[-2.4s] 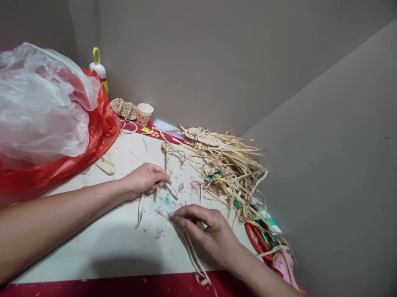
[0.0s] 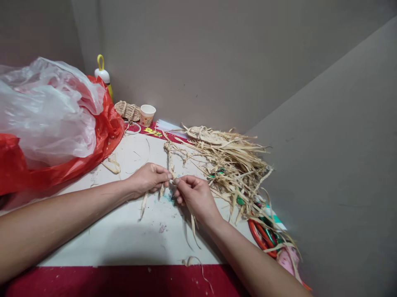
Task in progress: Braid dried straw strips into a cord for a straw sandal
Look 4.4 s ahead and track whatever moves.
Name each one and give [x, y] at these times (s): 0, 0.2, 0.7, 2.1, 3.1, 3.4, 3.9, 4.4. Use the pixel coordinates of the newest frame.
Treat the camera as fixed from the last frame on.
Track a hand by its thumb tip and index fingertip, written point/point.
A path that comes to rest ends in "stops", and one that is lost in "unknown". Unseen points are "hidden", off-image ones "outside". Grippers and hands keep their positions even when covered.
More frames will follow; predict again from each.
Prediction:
thin straw strip: [192, 215] [191, 214] [183, 209] [184, 209] [173, 200] [172, 190] hidden hidden
left hand: [176, 176]/[171, 183] [176, 177]/[172, 183] [177, 177]/[171, 184] [176, 174]/[170, 184] [172, 175]/[166, 181] [171, 176]/[166, 182] [169, 178]/[169, 187] [167, 179]/[170, 188]
right hand: [174, 178]/[175, 187] [174, 178]/[176, 187] [173, 179]/[171, 187] [177, 175]/[177, 181] [185, 172]/[183, 180] [171, 175]/[168, 181] [169, 177]/[175, 191] [168, 178]/[179, 186]

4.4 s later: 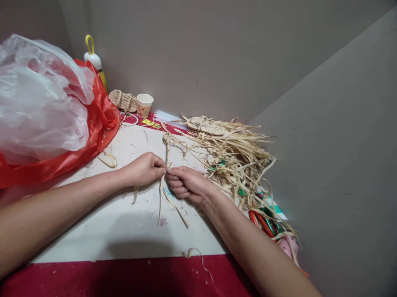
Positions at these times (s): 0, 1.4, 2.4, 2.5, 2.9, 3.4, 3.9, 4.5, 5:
left hand: [165, 172]/[168, 181] [159, 189]/[164, 185] [171, 176]/[171, 182] [170, 176]/[170, 182] [176, 174]/[171, 179] [176, 175]/[169, 181] [173, 177]/[167, 181] [177, 176]/[170, 179] [175, 180]/[172, 185]
right hand: [166, 171]/[177, 178] [170, 171]/[180, 185] [171, 174]/[180, 182] [171, 176]/[179, 184] [175, 176]/[181, 186] [181, 176]/[190, 189] [169, 186]/[170, 192] [186, 172]/[188, 180] [172, 181]/[179, 190]

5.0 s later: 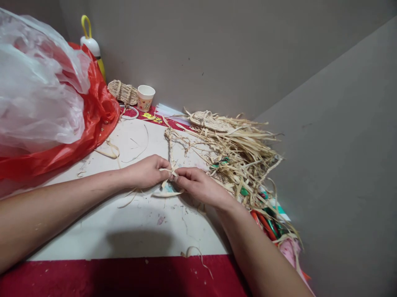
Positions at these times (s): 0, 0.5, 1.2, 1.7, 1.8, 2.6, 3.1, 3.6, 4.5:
left hand: [176, 177]/[173, 182] [168, 175]/[167, 183] [164, 195]/[165, 194] [163, 200]/[169, 197] [167, 209]/[168, 210] [171, 174]/[171, 184] [173, 175]/[163, 179] [173, 175]/[167, 183] [175, 178]/[169, 178]
right hand: [173, 178]/[180, 187] [172, 174]/[182, 182] [172, 173]/[185, 185] [169, 174]/[166, 182] [171, 174]/[168, 181] [172, 176]/[171, 185] [175, 178]/[181, 188] [169, 180]/[168, 192] [173, 171]/[177, 184]

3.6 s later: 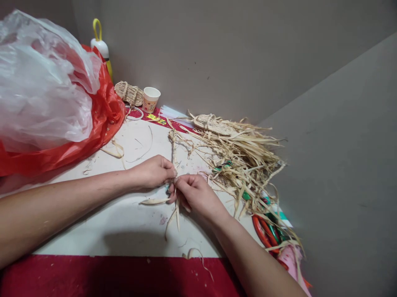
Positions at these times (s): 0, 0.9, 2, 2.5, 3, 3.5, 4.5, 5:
braided straw cord: [174, 156] [175, 156] [175, 157] [176, 172] [177, 165] [179, 158] stops
flat pointed straw strip: hidden hidden hidden hidden hidden [211, 138] [202, 135] [176, 157]
left hand: [177, 176]/[171, 184] [179, 179]/[174, 179] [174, 148]/[175, 152] [227, 135]/[231, 138] [240, 140]/[243, 141] [217, 133]/[222, 138] [221, 117]/[219, 123] [188, 105]/[178, 116]
right hand: [173, 181]/[171, 193] [177, 172]/[181, 185] [177, 177]/[187, 186] [177, 179]/[184, 186] unknown

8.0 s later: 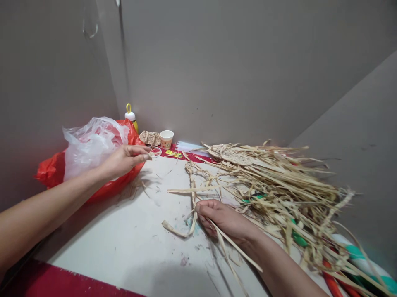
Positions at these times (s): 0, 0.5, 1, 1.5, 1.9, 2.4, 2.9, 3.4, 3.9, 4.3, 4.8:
folded straw strip: [141, 169] [168, 213] [178, 218] [179, 223] hidden hidden hidden hidden hidden hidden hidden
left hand: [153, 157]/[152, 160] [186, 202]/[185, 208] [193, 207]/[194, 211] [195, 208]/[196, 216] [186, 208]/[180, 218] [185, 207]/[188, 218] [188, 214]/[194, 220] [188, 215]/[194, 222] [195, 212]/[192, 210] [200, 201]/[192, 212] [199, 206]/[189, 215]
right hand: [193, 208]/[205, 220] [194, 206]/[205, 217] [193, 205]/[203, 217] [191, 207]/[200, 218] [191, 206]/[199, 218] [188, 206]/[198, 218] [189, 206]/[197, 220] [188, 206]/[198, 224] [192, 205]/[203, 218] [191, 209]/[199, 220] [191, 210]/[199, 220]

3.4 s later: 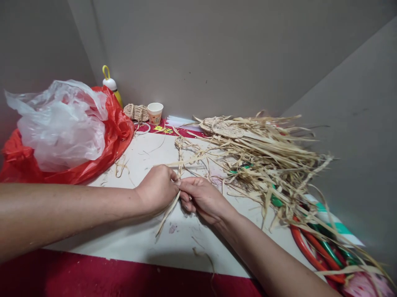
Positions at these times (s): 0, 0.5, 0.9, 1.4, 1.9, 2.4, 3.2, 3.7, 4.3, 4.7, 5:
left hand: [174, 189]/[181, 195] [181, 186]/[179, 184] [187, 175]/[178, 186] [186, 179]/[175, 189] [185, 186]/[175, 190] [185, 186]/[179, 193] [183, 187]/[177, 193] [185, 187]/[180, 193] [184, 185]/[177, 189] [184, 186]/[180, 193] [183, 187]/[176, 194]
right hand: [175, 180]/[185, 197] [178, 179]/[189, 191] [177, 183]/[185, 193] [177, 184]/[185, 193] [179, 187]/[187, 195] [182, 188]/[188, 199] [181, 187]/[187, 201] [179, 219]/[184, 226] [178, 185]/[184, 191] [179, 181]/[182, 189] [176, 182]/[186, 196]

